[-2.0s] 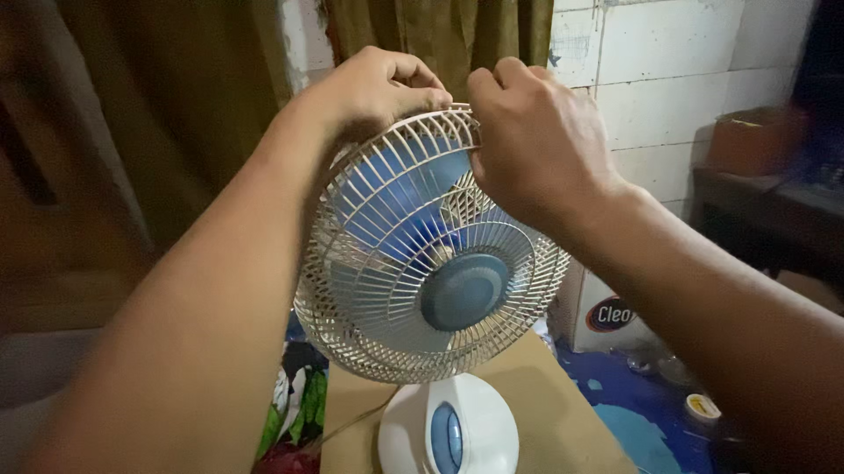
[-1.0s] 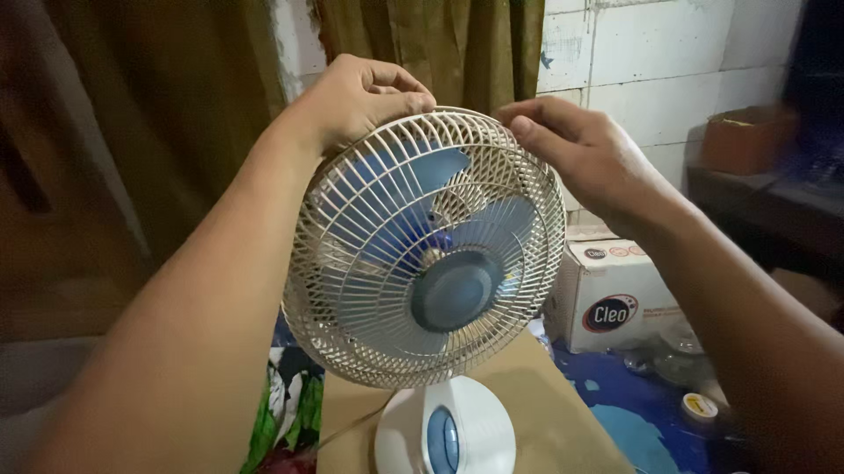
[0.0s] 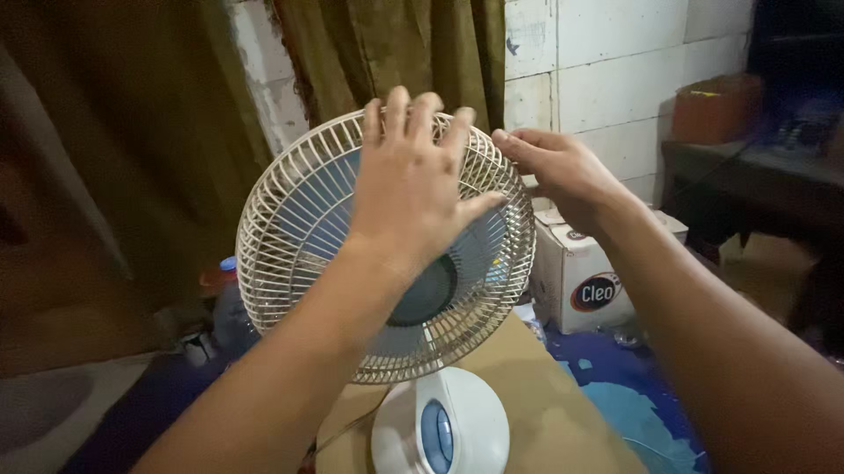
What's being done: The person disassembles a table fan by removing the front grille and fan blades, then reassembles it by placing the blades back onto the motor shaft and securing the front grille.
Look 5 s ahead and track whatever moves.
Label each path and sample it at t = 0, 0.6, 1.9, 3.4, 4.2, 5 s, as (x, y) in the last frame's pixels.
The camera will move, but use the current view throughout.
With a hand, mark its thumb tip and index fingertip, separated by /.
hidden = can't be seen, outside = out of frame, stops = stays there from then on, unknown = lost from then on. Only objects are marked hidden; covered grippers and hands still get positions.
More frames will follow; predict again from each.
white wire front grille with blue center: (389, 250) (378, 249) (381, 250) (370, 259) (333, 257) (353, 265)
white table fan body with rear grille: (429, 373) (458, 352) (499, 358) (494, 428) (490, 429) (413, 459)
left hand: (503, 204)/(458, 107) (519, 226)/(480, 140) (535, 229)/(500, 132) (533, 322)/(535, 227) (516, 275)/(534, 236) (509, 301)/(527, 256)
right hand: (499, 134)/(488, 161) (501, 144)/(477, 167) (517, 145)/(502, 160) (572, 255)/(528, 233) (549, 249)/(515, 245) (549, 313)/(527, 290)

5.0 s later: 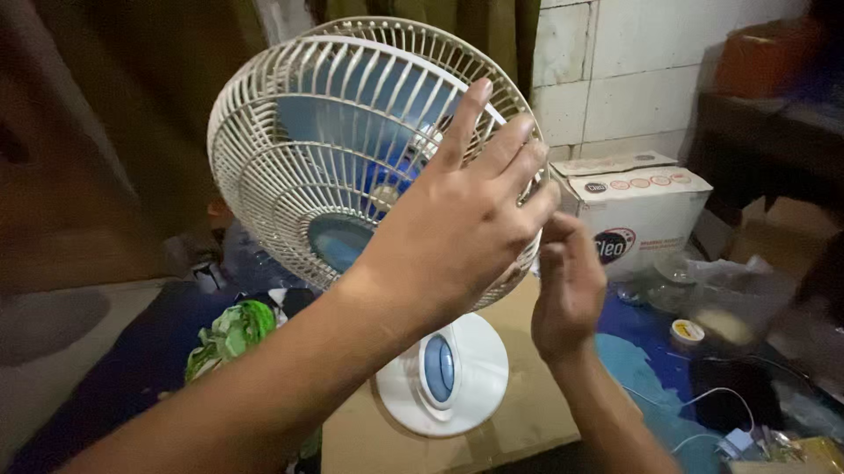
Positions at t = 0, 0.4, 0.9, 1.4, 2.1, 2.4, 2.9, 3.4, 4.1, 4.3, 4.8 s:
white wire front grille with blue center: (363, 184) (380, 195) (388, 193) (401, 191) (414, 193) (411, 207) (420, 210) (484, 300) (575, 398) (595, 383) (586, 359)
white table fan body with rear grille: (435, 329) (403, 328) (332, 354) (351, 363) (328, 355) (328, 355) (328, 355) (328, 355) (328, 355) (397, 286) (421, 280)
left hand: (520, 226)/(543, 181) (237, 216)/(167, 196) (288, 275)/(301, 258) (271, 280)/(307, 262) (300, 281)/(325, 273) (311, 288)/(334, 271) (313, 308)/(325, 278) (285, 391)/(373, 371) (402, 327)/(442, 328) (431, 326)/(386, 306) (452, 331)/(404, 306)
right hand: (557, 243)/(536, 221) (520, 248)/(515, 235) (506, 264)/(518, 239) (508, 274)/(496, 271) (518, 285)/(490, 270) (517, 298)/(482, 286) (594, 288)/(551, 239) (703, 316)/(659, 265) (714, 375)/(689, 380) (720, 377)/(694, 368) (705, 378)/(676, 367)

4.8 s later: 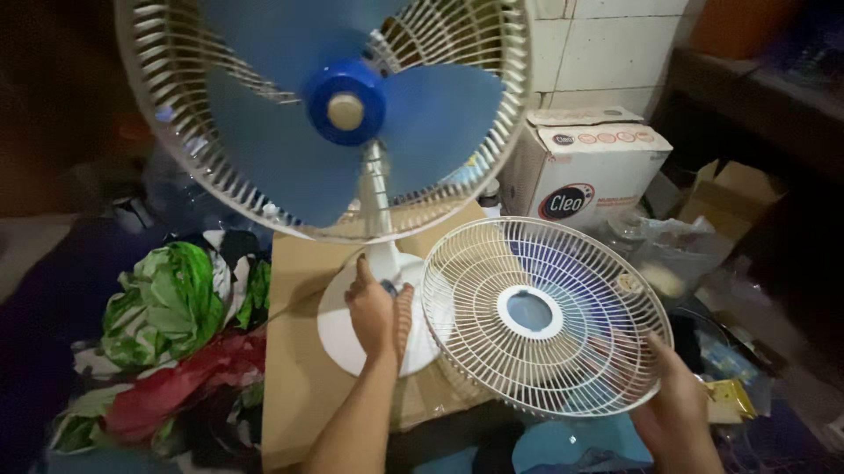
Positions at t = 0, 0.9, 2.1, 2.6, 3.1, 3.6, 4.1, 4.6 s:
white wire front grille with blue center: (543, 316) (539, 338) (475, 467) stops
small cream blade cap nut: (346, 111) (346, 111) (357, 107) (364, 110) (370, 109) (367, 103) (356, 115) (354, 120)
white table fan body with rear grille: (378, 230) (371, 247) stops
left hand: (410, 285)/(358, 257) (343, 321)/(309, 296) (355, 159)/(308, 111) (360, 159)/(320, 121) (360, 157)/(323, 113) (364, 145)/(324, 128) (359, 149)/(315, 117) (356, 152)/(315, 122)
right hand: (655, 337)/(628, 326) (632, 305)/(649, 291) (338, 115)/(388, 105) (349, 123)/(391, 106) (351, 106)/(399, 118) (384, 67)/(390, 132) (406, 160)/(400, 126) (393, 173)/(383, 146)

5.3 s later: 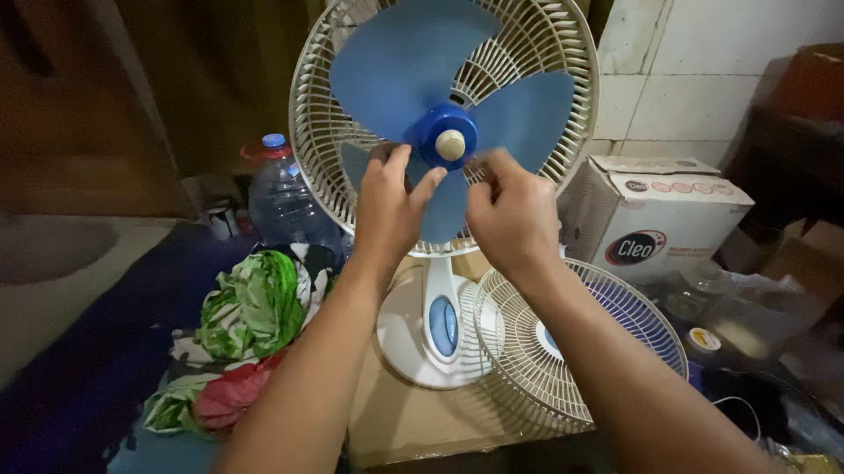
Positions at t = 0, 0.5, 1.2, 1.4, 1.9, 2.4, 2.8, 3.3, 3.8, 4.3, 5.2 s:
small cream blade cap nut: (450, 145) (450, 149) (451, 146) (451, 150) (451, 149) (455, 282) (420, 394) (417, 401) hidden hidden (422, 400)
left hand: (443, 172)/(409, 148) (442, 175)/(412, 151) (444, 176)/(408, 151) (444, 175)/(412, 147) (439, 180)/(407, 151) (431, 188)/(406, 147) (406, 359)/(387, 329) (415, 382)/(402, 356) (418, 389)/(405, 362) (413, 391)/(403, 366) (440, 207)/(381, 150)
right hand: (479, 185)/(470, 160) (480, 186)/(472, 175) (476, 182)/(473, 156) (472, 183)/(474, 152) (445, 170)/(466, 148) (447, 291)/(460, 269) (422, 405)/(427, 382) (437, 412)/(437, 378) (442, 397)/(439, 378) (467, 121)/(483, 79) (456, 155)/(477, 114)

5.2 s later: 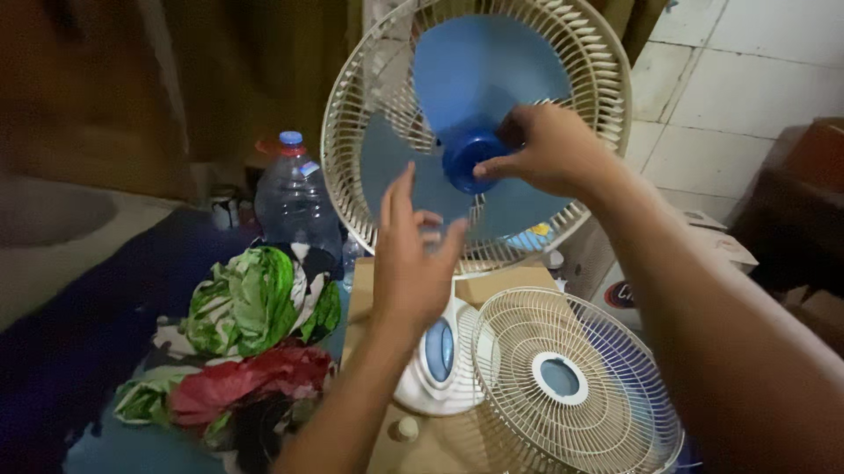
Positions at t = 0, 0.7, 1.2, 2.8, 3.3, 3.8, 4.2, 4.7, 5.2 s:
blue three-blade fan propeller: (475, 161) (476, 166) (478, 163) (486, 174) (494, 175) (492, 165) (504, 168) (497, 170) (490, 171)
left hand: (461, 228)/(409, 164) (479, 166)/(448, 153) (484, 155)/(442, 147) (490, 151)/(467, 136) (503, 145)/(469, 147) (515, 157)/(465, 137) (494, 276)/(489, 256) (478, 263)/(474, 221) (492, 233)/(470, 207)

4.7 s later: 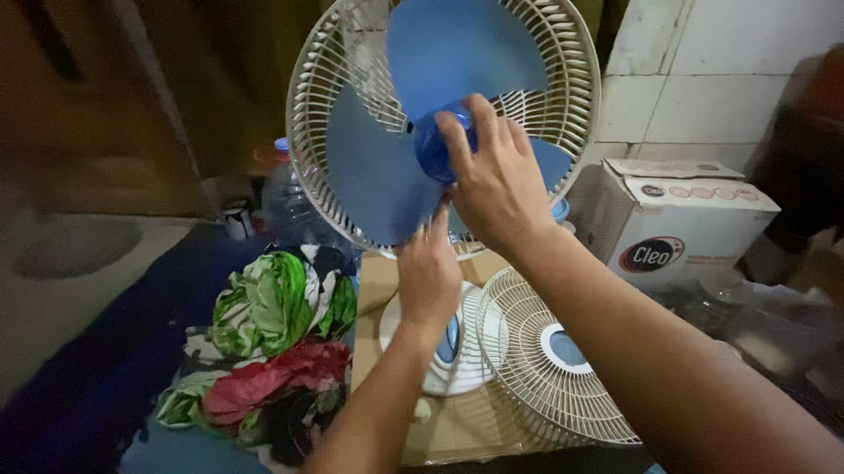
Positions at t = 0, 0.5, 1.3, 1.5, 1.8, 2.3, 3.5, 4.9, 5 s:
blue three-blade fan propeller: (448, 142) (446, 144) (478, 173) (489, 178) (504, 201) (485, 322) (407, 373) (422, 359) (424, 357)
left hand: (449, 239)/(440, 197) (462, 208)/(441, 184) (484, 243)/(453, 190) (487, 253)/(448, 196) (495, 288)/(445, 238) (421, 364)/(426, 346) (320, 424)/(318, 410) (411, 406)/(411, 388) (411, 406)/(420, 389)
right hand: (453, 180)/(443, 112) (455, 184)/(445, 113) (484, 216)/(484, 145) (493, 222)/(493, 149) (503, 247)/(523, 168) (481, 360)/(501, 292) (481, 412)/(474, 403) (494, 378)/(513, 377) (498, 379)/(514, 379)

